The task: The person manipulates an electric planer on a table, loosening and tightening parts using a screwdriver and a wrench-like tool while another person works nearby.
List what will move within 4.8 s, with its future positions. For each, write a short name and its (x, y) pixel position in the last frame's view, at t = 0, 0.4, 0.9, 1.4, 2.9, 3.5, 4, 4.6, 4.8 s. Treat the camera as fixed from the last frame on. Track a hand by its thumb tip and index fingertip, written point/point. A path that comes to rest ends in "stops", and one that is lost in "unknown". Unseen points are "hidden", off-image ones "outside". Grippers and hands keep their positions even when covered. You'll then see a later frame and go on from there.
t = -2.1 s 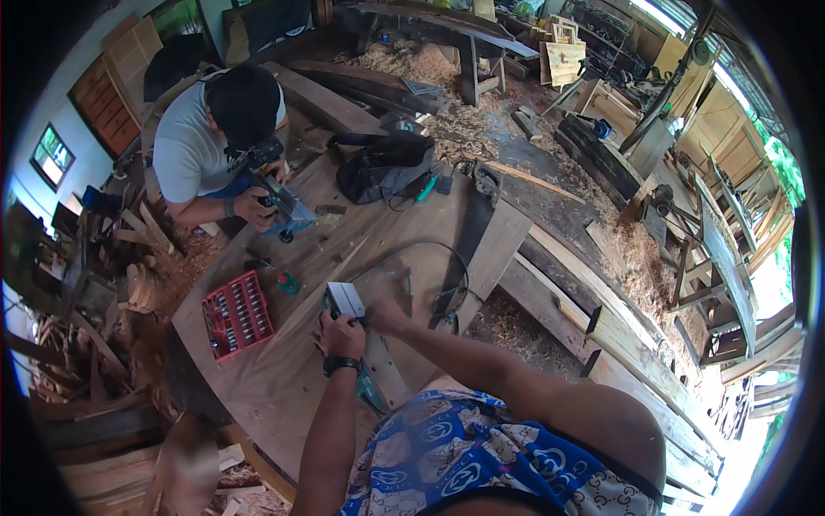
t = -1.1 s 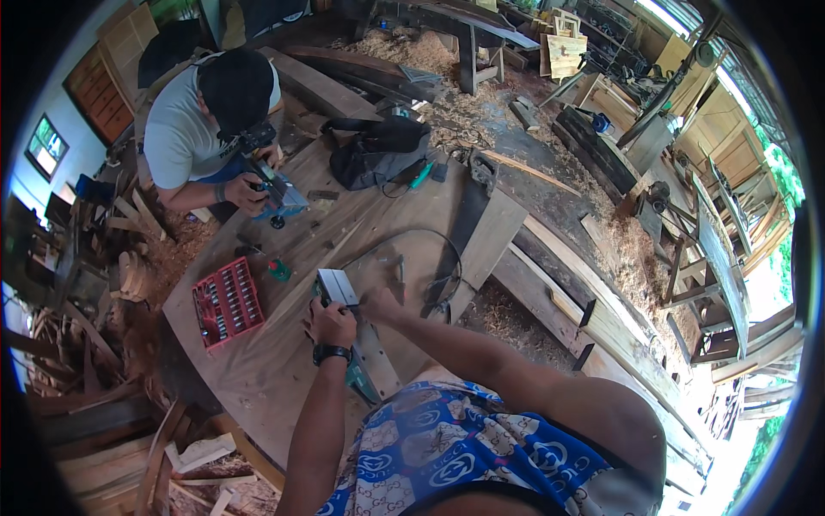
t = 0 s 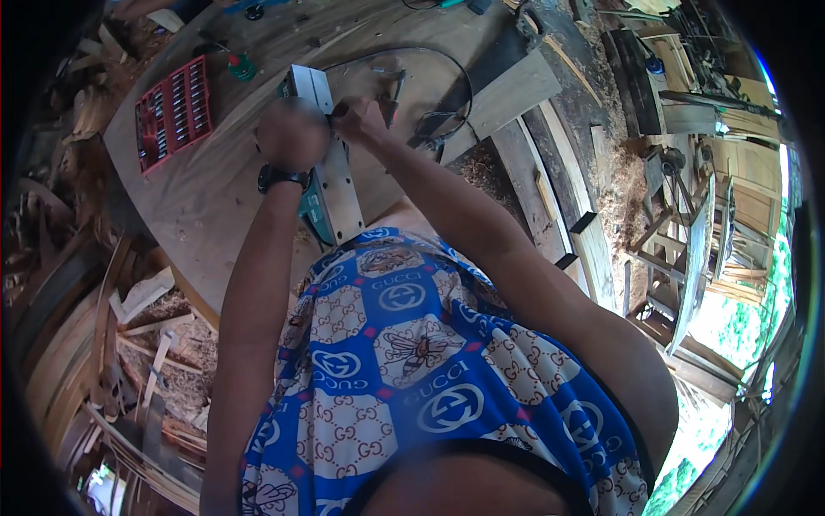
left hand: (313, 119)/(312, 113) (308, 124)/(308, 120) (307, 126)/(307, 119) (274, 126)/(275, 113) (283, 124)/(279, 111) (283, 122)/(280, 111) (281, 123)/(279, 113) (281, 120)/(279, 110) (288, 121)/(279, 116)
right hand: (337, 119)/(333, 111) (333, 119)/(329, 117) (380, 94)/(376, 90) (312, 128)/(317, 122) (302, 124)/(311, 117) (302, 116)/(315, 105) (296, 117)/(313, 107) (295, 111)/(310, 100) (290, 123)/(298, 115)

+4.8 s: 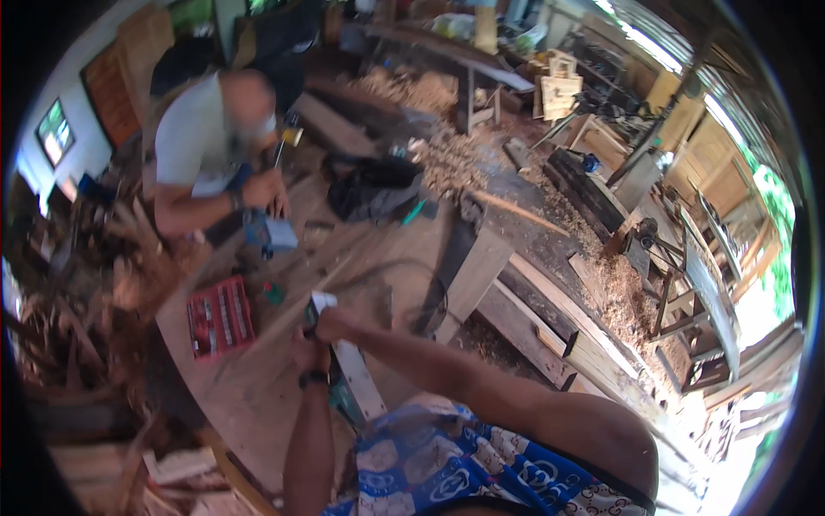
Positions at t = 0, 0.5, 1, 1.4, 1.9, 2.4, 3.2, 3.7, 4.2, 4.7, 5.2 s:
green electric planer: (343, 359) (338, 360) (330, 355) (329, 353) (326, 352) (328, 354) (330, 356) stops
dark blade clamp plate with holes: hidden (329, 337) (328, 339) (329, 339) (328, 339) (328, 342) (329, 340) (331, 340) (327, 343) (329, 337) (383, 266)
left hand: (306, 340)/(298, 336) (311, 341)/(312, 334) (333, 359)/(313, 347) (333, 362)/(311, 351) (333, 357)/(309, 350) (317, 355)/(305, 351) (311, 355)/(310, 356) (305, 358)/(304, 354) (310, 355)/(308, 356) (302, 349)/(297, 353) (305, 350)/(288, 354)
right hand: (307, 341)/(312, 335) (353, 325)/(348, 328) (345, 346)/(338, 344) (340, 348)/(336, 349) (337, 347)/(334, 349) (341, 347)/(339, 346) (341, 356)/(336, 357) (345, 348)/(332, 340) (338, 343)/(334, 342) (341, 332)/(336, 330) (394, 266)/(394, 269)

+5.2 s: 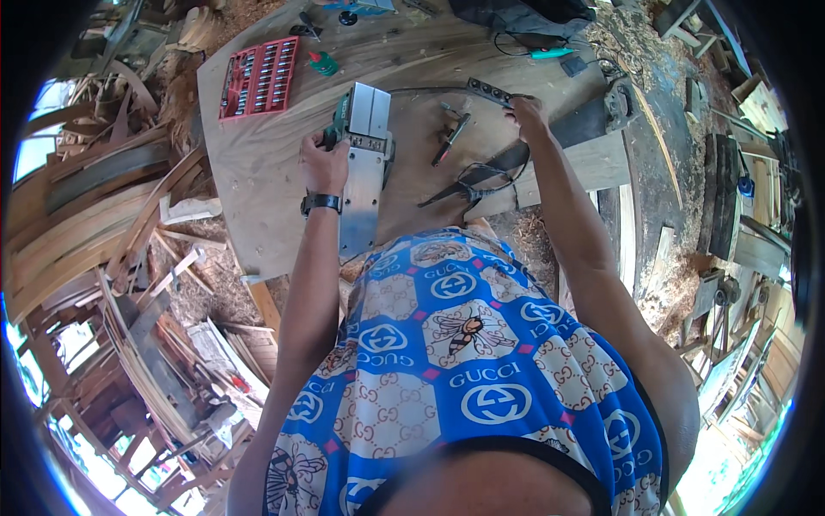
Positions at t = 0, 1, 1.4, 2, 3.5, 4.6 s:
slotted metal planer blade: (367, 143) hidden hidden (378, 135) (570, 177) (561, 171)
left hand: (341, 142)/(321, 137) (343, 130)/(332, 127) (346, 128)/(332, 123) (343, 129)/(333, 126) (326, 134)/(314, 130) (331, 133)/(318, 132)
right hand: (506, 99)/(503, 102) (359, 131)/(397, 107) (359, 130)/(398, 104) (370, 139)/(373, 121) (567, 166)/(570, 171) (559, 167)/(566, 166)

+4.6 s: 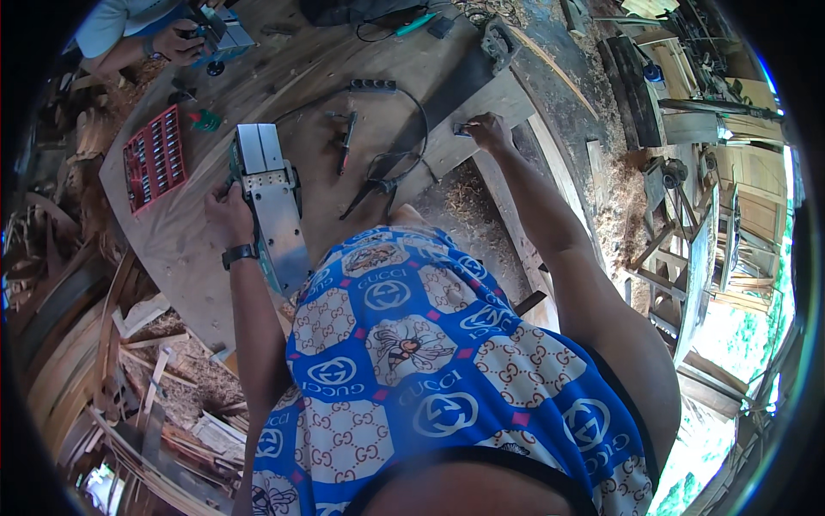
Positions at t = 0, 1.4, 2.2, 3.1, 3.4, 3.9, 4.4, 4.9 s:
green electric planer: (269, 206) (280, 200) (277, 203) (279, 202) (280, 203) (283, 201) stops
red-and-black ratchet wrench: (346, 142) (346, 142) (349, 145) (333, 186) (315, 190) (302, 183) (301, 189) (317, 187)
left hand: (234, 183)/(222, 186) (247, 158)/(229, 169) (253, 174)/(225, 171) (254, 174)/(229, 173) (255, 173)/(229, 171) (259, 172)/(233, 168) (263, 173)/(235, 169) (271, 173)/(243, 165)
right hand: (463, 128)/(470, 124) (306, 198)/(303, 151) (347, 124)/(361, 111) (315, 149)/(319, 156) (301, 151)/(304, 158) (303, 146)/(299, 154) (299, 151)/(299, 161) (316, 164)/(309, 163)

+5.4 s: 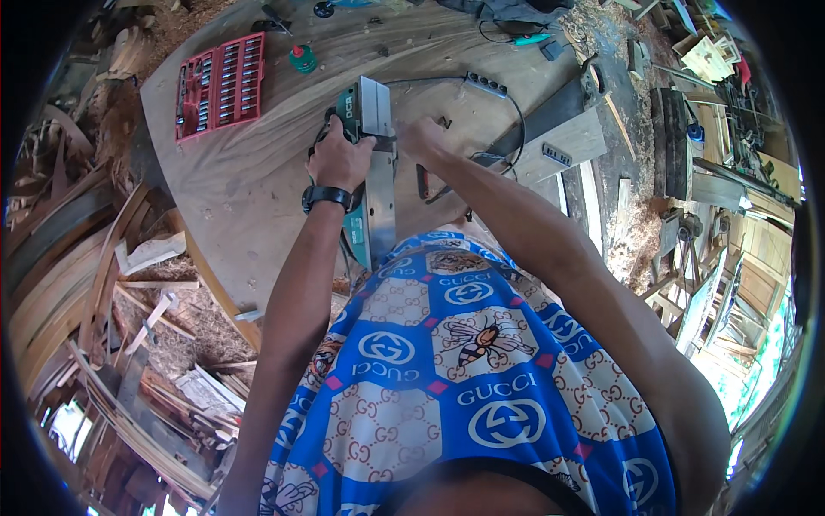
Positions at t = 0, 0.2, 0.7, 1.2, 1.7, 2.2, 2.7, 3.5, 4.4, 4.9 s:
red-and-black ratchet wrench: (420, 172) (417, 171) (402, 147) (417, 175) (418, 176) (398, 134) (391, 136) (412, 167) (413, 163) (390, 136)
left hand: (369, 141)/(334, 120) (367, 143)/(329, 118) (361, 137)/(328, 113) (360, 136)/(329, 112) (364, 136)/(329, 115) (364, 140)/(331, 120) (362, 136)/(334, 113) (353, 128)/(328, 109) (364, 133)/(333, 114) (371, 138)/(331, 112)
right hand: (400, 132)/(398, 133) (402, 131)/(396, 130) (392, 138)/(398, 126) (387, 135)/(398, 144) (384, 121)/(392, 133) (389, 117)/(400, 128) (382, 119)/(394, 120) (382, 124)/(386, 122) (386, 112)/(382, 130) (384, 111)/(397, 128)

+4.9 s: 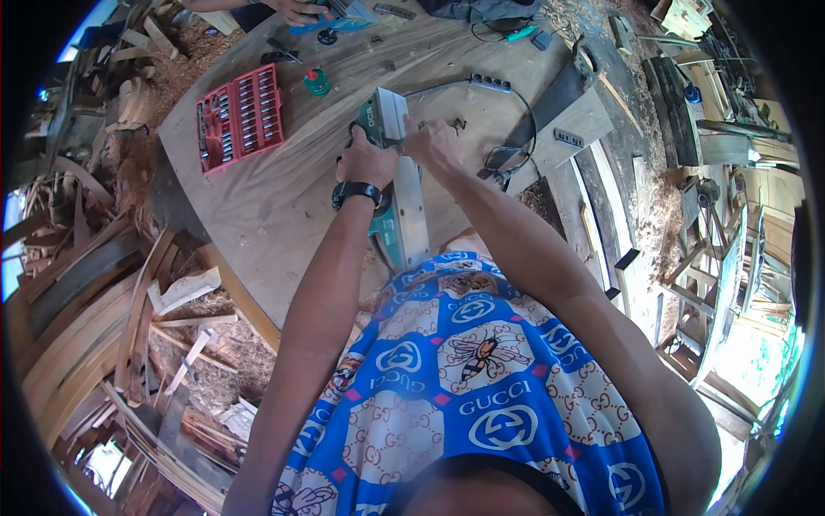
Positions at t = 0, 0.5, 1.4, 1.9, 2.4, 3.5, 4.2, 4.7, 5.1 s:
red-and-black ratchet wrench: (416, 144) (414, 137) (422, 138) (433, 179) (417, 138) (410, 144) (405, 141) (437, 172) (433, 172)
left hand: (399, 148)/(356, 128) (394, 154)/(365, 138) (384, 150)/(356, 128) (386, 150)/(359, 125) (392, 149)/(361, 124) (394, 158)/(356, 128) (395, 143)/(392, 124) (397, 145)/(399, 134) (401, 147)/(399, 137)
right hand: (407, 121)/(421, 138) (406, 127)/(422, 140) (401, 130)/(417, 139) (397, 131)/(409, 153) (400, 128)/(416, 137) (402, 151)/(411, 137) (413, 144)/(397, 124) (408, 144)/(408, 149) (421, 150)/(417, 148)

